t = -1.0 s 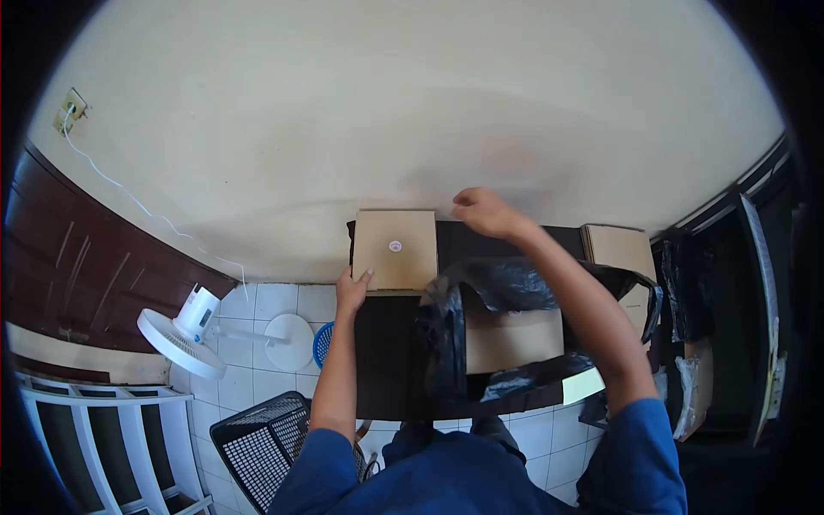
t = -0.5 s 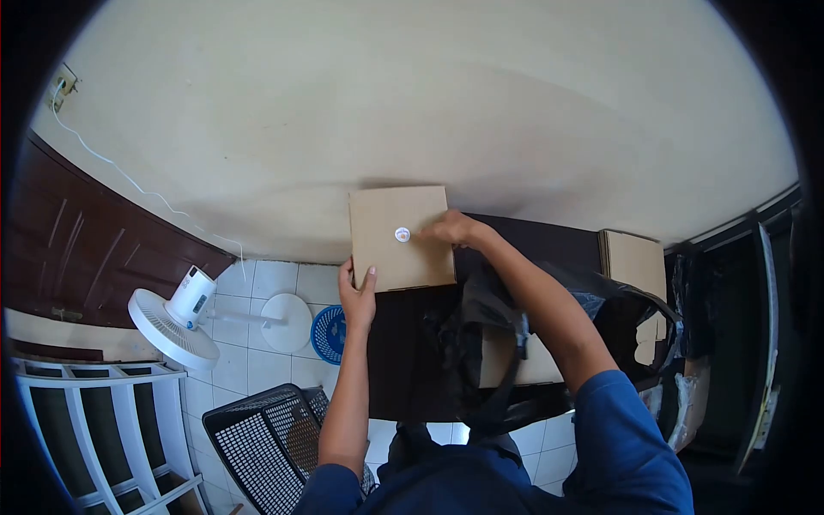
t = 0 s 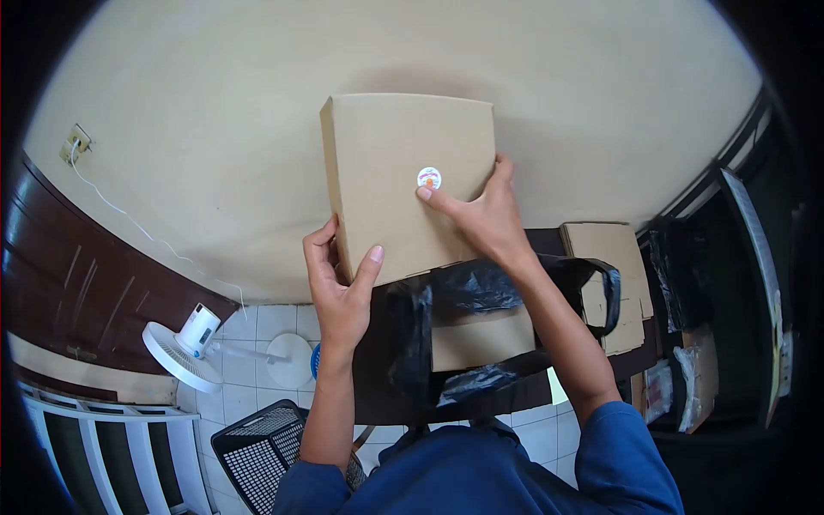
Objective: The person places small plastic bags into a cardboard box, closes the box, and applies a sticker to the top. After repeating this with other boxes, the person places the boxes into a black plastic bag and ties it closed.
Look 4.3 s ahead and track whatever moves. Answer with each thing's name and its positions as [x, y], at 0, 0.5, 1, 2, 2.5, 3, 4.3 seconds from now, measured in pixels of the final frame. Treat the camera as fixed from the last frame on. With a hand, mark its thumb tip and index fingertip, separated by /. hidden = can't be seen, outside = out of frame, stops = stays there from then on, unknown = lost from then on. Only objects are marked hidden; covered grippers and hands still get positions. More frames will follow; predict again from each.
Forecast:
cardboard box with round sticker: [412, 187] [546, 239] [529, 371] [509, 314] [523, 319] [583, 358] [583, 358]
black plastic bag: [489, 327] [489, 327] [447, 300] [485, 299] [482, 307] [477, 306] [466, 303]
left hand: [376, 248]/[340, 221] [467, 299]/[422, 249] [370, 301]/[356, 272] [460, 344]/[448, 326] [466, 348]/[454, 328] [403, 306]/[397, 275] [472, 258]/[473, 256]
right hand: [423, 194]/[489, 159] [581, 223]/[593, 179] [583, 340]/[566, 323] [550, 359]/[548, 339] [536, 402]/[537, 388] [586, 302]/[602, 270] [526, 357]/[531, 333]

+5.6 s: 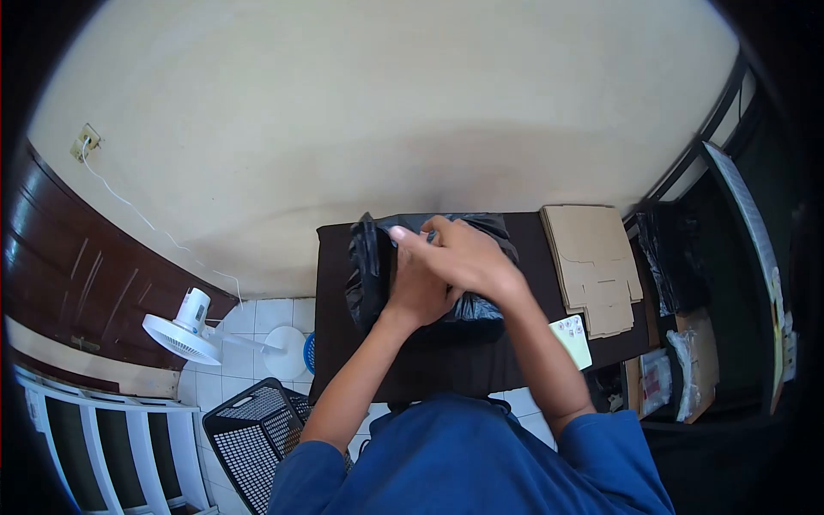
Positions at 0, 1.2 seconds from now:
left hand: [466, 279]/[464, 245] [309, 215]/[329, 216]
right hand: [397, 234]/[430, 236] [582, 173]/[564, 166]

